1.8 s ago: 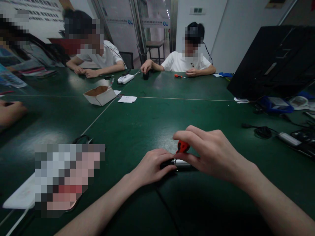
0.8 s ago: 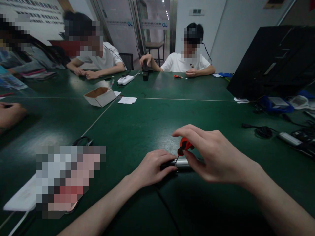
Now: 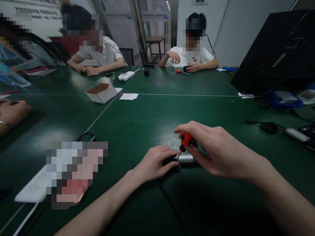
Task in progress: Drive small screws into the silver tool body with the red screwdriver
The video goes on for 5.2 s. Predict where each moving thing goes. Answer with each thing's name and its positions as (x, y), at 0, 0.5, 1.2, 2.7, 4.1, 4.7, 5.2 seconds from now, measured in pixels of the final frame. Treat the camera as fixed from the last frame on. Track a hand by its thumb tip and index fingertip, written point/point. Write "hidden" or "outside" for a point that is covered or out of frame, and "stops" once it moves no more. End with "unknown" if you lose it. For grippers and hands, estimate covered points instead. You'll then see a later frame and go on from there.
right hand: (191, 150)/(175, 133) (185, 151)/(176, 137) (188, 149)/(174, 133) (182, 149)/(178, 138) (187, 148)/(175, 130) (188, 147)/(173, 132) (180, 150)/(178, 137)

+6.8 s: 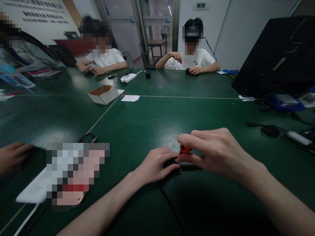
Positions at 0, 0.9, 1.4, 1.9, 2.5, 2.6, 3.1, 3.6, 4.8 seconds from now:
right hand: (181, 156)/(181, 146) (187, 151)/(177, 137) (182, 153)/(182, 143) (187, 149)/(178, 138) (190, 151)/(179, 137) (187, 149)/(181, 138) (190, 150)/(179, 138) (181, 150)/(186, 139) (182, 154)/(183, 147)

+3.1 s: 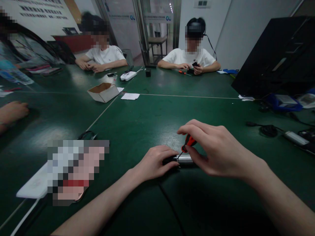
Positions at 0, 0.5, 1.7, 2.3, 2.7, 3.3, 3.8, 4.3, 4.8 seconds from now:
right hand: (189, 148)/(179, 136) (181, 148)/(185, 137) (181, 152)/(183, 145) (185, 151)/(179, 142) (181, 155)/(181, 146) (184, 152)/(180, 143) (185, 150)/(179, 143) (178, 143)/(178, 138) (179, 147)/(177, 141)

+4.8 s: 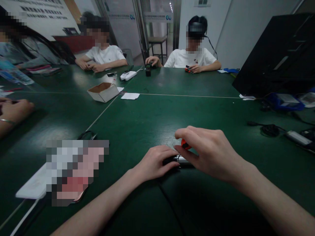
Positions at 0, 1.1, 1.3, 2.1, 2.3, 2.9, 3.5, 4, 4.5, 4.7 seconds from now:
red and black screwdriver: (185, 145) (182, 147) (184, 143) (187, 145) (185, 146) (187, 141) (186, 136) (185, 138) (184, 141) (184, 141)
right hand: (179, 147)/(177, 141) (185, 152)/(174, 143) (187, 152)/(176, 140) (185, 140)/(186, 139) (184, 144)/(184, 143) (187, 137)/(187, 136) (193, 118)/(184, 133) (192, 120)/(182, 138) (190, 128)/(180, 137) (191, 126)/(180, 144)

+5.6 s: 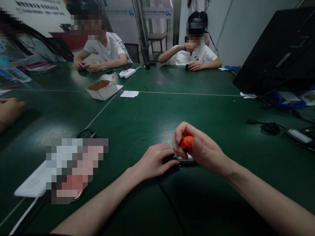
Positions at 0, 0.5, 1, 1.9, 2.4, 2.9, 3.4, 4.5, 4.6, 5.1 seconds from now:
red and black screwdriver: (186, 145) (180, 142) (182, 143) (181, 140) (180, 143) (181, 140) (180, 140) (188, 136) (188, 137) (179, 136)
right hand: (192, 138)/(179, 146) (187, 132)/(171, 139) (183, 142)/(179, 139) (185, 132)/(171, 133) (176, 149)/(172, 137) (178, 143)/(174, 134) (186, 142)/(176, 134) (179, 144)/(185, 128) (179, 145)/(185, 128) (181, 138)/(172, 125)

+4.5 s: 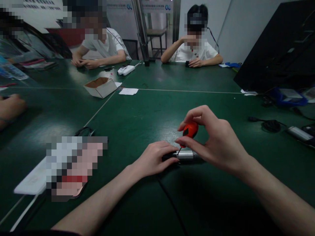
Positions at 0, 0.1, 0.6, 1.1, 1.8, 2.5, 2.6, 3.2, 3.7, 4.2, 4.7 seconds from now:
red and black screwdriver: (188, 133) (188, 134) (178, 133) (185, 133) (183, 135) (178, 132) (177, 132) (182, 133) (186, 131) (184, 130) (182, 126)
right hand: (178, 141)/(184, 125) (178, 142)/(185, 125) (180, 136)/(171, 122) (178, 139)/(183, 123) (183, 139)/(183, 127) (183, 133)/(174, 121) (184, 134)/(172, 121) (181, 135)/(180, 122) (182, 135)/(188, 118) (182, 133)/(183, 119) (185, 126)/(180, 111)

